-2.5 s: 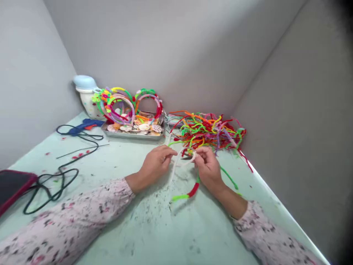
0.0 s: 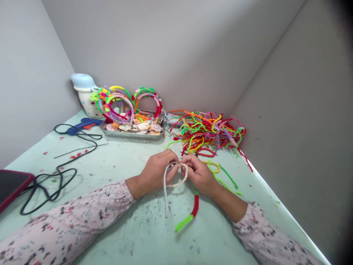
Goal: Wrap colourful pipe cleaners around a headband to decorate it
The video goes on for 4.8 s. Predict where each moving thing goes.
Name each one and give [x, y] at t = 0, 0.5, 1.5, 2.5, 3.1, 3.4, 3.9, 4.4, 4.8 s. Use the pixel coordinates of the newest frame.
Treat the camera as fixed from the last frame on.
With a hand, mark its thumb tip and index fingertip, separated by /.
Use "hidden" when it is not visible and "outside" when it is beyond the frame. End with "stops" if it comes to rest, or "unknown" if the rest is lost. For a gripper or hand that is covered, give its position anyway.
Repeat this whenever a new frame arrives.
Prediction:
headband partly wrapped in green and red: [196, 199] [198, 199] [194, 200] [192, 200] [193, 194] [197, 170] [201, 181] [194, 196] [195, 196]
pale pink pipe cleaner: [180, 183] [181, 183] [176, 181] [175, 181] [178, 178] [194, 169] [198, 206] [177, 207] [177, 209]
left hand: [179, 165]/[179, 166] [181, 166]/[180, 164] [179, 162]/[176, 164] [179, 162]/[176, 166] [181, 161]/[178, 163] [184, 171]/[185, 175] [185, 167]/[184, 167] [182, 163]/[183, 162] [180, 165]/[181, 161]
right hand: [182, 165]/[182, 165] [183, 166]/[183, 166] [183, 166]/[182, 165] [182, 167]/[181, 167] [187, 161]/[184, 160] [196, 151]/[195, 152] [190, 156]/[190, 157] [184, 164]/[185, 163] [185, 163]/[185, 164]

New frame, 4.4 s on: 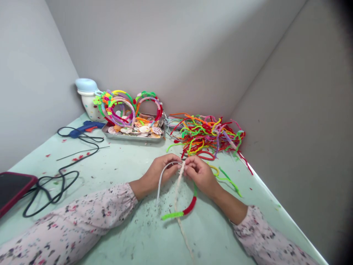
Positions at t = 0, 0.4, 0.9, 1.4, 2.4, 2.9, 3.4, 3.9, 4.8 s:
headband partly wrapped in green and red: [194, 199] [196, 199] [195, 199] [184, 195] [193, 185] [194, 193] [193, 195] stops
pale pink pipe cleaner: [177, 210] [177, 213] [178, 214] [179, 198] [164, 210] [158, 208] [151, 207] [147, 203] [165, 157]
left hand: [183, 166]/[183, 164] [180, 168]/[182, 164] [183, 166]/[179, 167] [175, 157]/[171, 159] [178, 158]/[174, 162] [178, 160]/[175, 165] [178, 160]/[176, 168] [177, 163]/[175, 169] [178, 164]/[174, 168]
right hand: [185, 167]/[185, 165] [185, 166]/[186, 167] [185, 167]/[183, 166] [173, 183]/[177, 160] [188, 159]/[186, 154] [184, 165]/[179, 162] [184, 168]/[178, 165] [184, 169]/[178, 167] [185, 171]/[179, 168]

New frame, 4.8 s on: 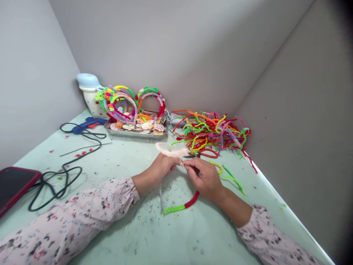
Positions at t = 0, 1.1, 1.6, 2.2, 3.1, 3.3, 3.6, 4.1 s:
pale pink pipe cleaner: [168, 153] [180, 111] [187, 111] [170, 112] [163, 131] [159, 136] [165, 124] [160, 138]
left hand: [181, 161]/[177, 164] [182, 154]/[177, 163] [180, 157]/[185, 158] [181, 158]/[187, 159] [182, 157]/[187, 160] [182, 158]/[188, 159] [182, 156]/[188, 159] [183, 157]/[186, 162]
right hand: [189, 168]/[182, 165] [188, 164]/[184, 161] [189, 162]/[186, 160] stops

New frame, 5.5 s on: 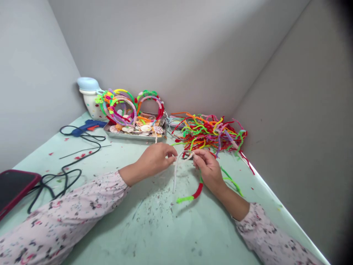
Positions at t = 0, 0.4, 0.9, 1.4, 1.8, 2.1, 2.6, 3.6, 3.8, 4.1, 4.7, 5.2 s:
headband partly wrapped in green and red: [200, 187] [201, 190] [200, 194] [200, 195] [199, 195] [198, 197] [198, 196] [201, 192] [201, 194] stops
pale pink pipe cleaner: [157, 140] [163, 176] [161, 185] [161, 187] [161, 189] [162, 189] [161, 187] [165, 208] [163, 209] [163, 209] [136, 157] [126, 162]
left hand: [175, 158]/[178, 158] [179, 158]/[179, 156] [182, 163]/[181, 162] [184, 164]/[181, 165] [184, 165]/[182, 166] [185, 164]/[181, 167] [181, 164]/[179, 166] [177, 158]/[182, 158] [180, 166]/[183, 165] [184, 167]/[180, 166] [183, 163]/[177, 168] [183, 162]/[180, 170]
right hand: [196, 157]/[193, 154] [191, 159]/[188, 157] [187, 164]/[183, 162] [187, 166]/[183, 164] [188, 167]/[183, 163] [189, 168]/[184, 165] [187, 167]/[184, 165] [188, 164]/[184, 163] [186, 167]/[182, 167] stops

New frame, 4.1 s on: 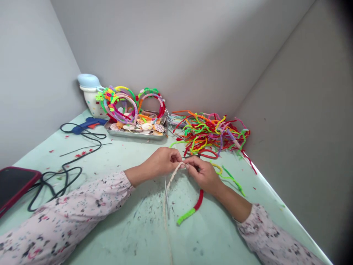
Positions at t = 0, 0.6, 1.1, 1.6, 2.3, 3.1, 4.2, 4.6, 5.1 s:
pale pink pipe cleaner: [164, 208] [138, 156] [127, 160] [136, 125] [139, 128] [134, 131] [140, 142] [143, 142] [142, 158]
left hand: [186, 166]/[181, 165] [184, 162]/[178, 167] [185, 161]/[181, 169] [182, 164]/[181, 170] [183, 158]/[182, 162] [181, 159]/[187, 159] [184, 158]/[186, 160] stops
right hand: [187, 166]/[183, 165] [188, 168]/[184, 166] [188, 167]/[184, 165] [188, 168]/[184, 166] [190, 162]/[187, 161] stops

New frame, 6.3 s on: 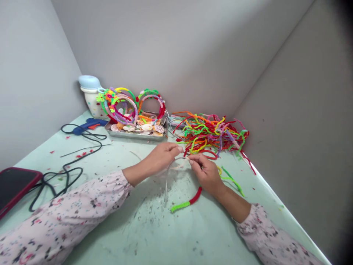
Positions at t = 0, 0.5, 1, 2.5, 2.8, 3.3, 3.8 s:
headband partly wrapped in green and red: [200, 190] [204, 182] [203, 194] [199, 197] stops
pale pink pipe cleaner: [165, 169] [147, 165] [151, 182] [162, 198] [165, 204] stops
left hand: [182, 149]/[182, 156] [175, 158]/[174, 158] [182, 164]/[181, 164] [181, 164]/[177, 166] stops
right hand: [192, 162]/[188, 160] [192, 158]/[191, 157] [186, 165]/[184, 165] stops

